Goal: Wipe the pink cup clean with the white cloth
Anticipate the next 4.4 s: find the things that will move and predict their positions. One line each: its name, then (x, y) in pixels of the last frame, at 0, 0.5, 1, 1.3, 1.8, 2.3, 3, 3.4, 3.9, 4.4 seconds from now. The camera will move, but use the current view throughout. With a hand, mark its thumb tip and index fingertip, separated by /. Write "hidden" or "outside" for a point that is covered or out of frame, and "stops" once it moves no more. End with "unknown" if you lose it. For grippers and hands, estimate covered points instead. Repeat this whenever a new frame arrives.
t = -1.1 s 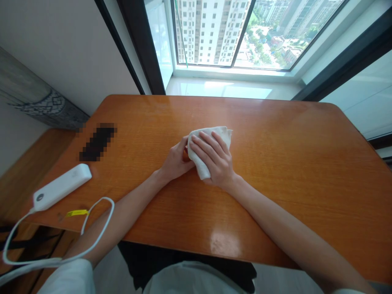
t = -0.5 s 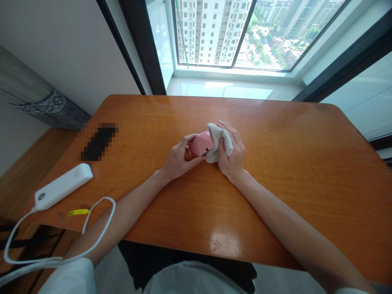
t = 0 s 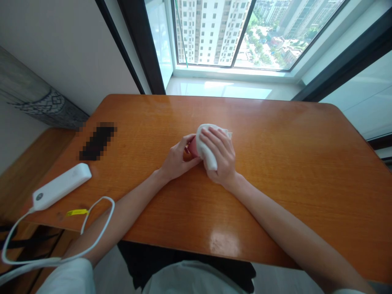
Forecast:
pink cup: (194, 146) (198, 144) (202, 142) (193, 149) (201, 146) (203, 144) (202, 144) (198, 143) (194, 141) (180, 127)
white cloth: (209, 144) (207, 146) (220, 141) (211, 143) (218, 141) (221, 139) (221, 138) (205, 150) (213, 140) (201, 144)
left hand: (205, 158)/(197, 138) (204, 158)/(197, 138) (205, 160)/(197, 138) (206, 163)/(200, 143) (207, 162)/(199, 138) (208, 162)/(198, 138) (207, 162)/(200, 138) (205, 162)/(199, 142) (200, 148)/(193, 135) (172, 126)/(177, 132)
right hand: (208, 155)/(202, 134) (203, 160)/(195, 140) (221, 139)/(214, 126) (204, 158)/(199, 137) (220, 141)/(211, 134) (225, 133)/(215, 137) (230, 130)/(220, 140) (209, 153)/(200, 137) (223, 129)/(216, 138) (210, 137)/(204, 143)

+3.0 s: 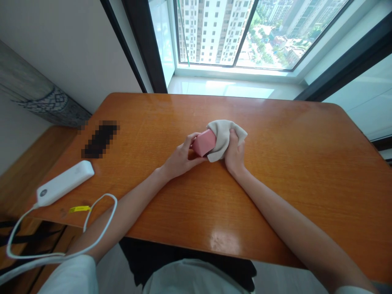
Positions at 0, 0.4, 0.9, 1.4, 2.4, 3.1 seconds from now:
pink cup: (205, 143) (201, 141) (196, 140) (182, 126) (204, 143) (205, 141)
white cloth: (224, 137) (207, 148) (215, 139) (203, 143) (225, 131) (239, 143)
left hand: (208, 161)/(202, 137) (206, 161)/(201, 141) (202, 147)/(195, 134) (174, 124)/(179, 131) (206, 155)/(199, 129) (210, 158)/(199, 126)
right hand: (233, 129)/(222, 139) (211, 152)/(202, 136) (226, 128)/(218, 137) (213, 136)/(206, 142) (234, 126)/(224, 129) (249, 122)/(238, 126)

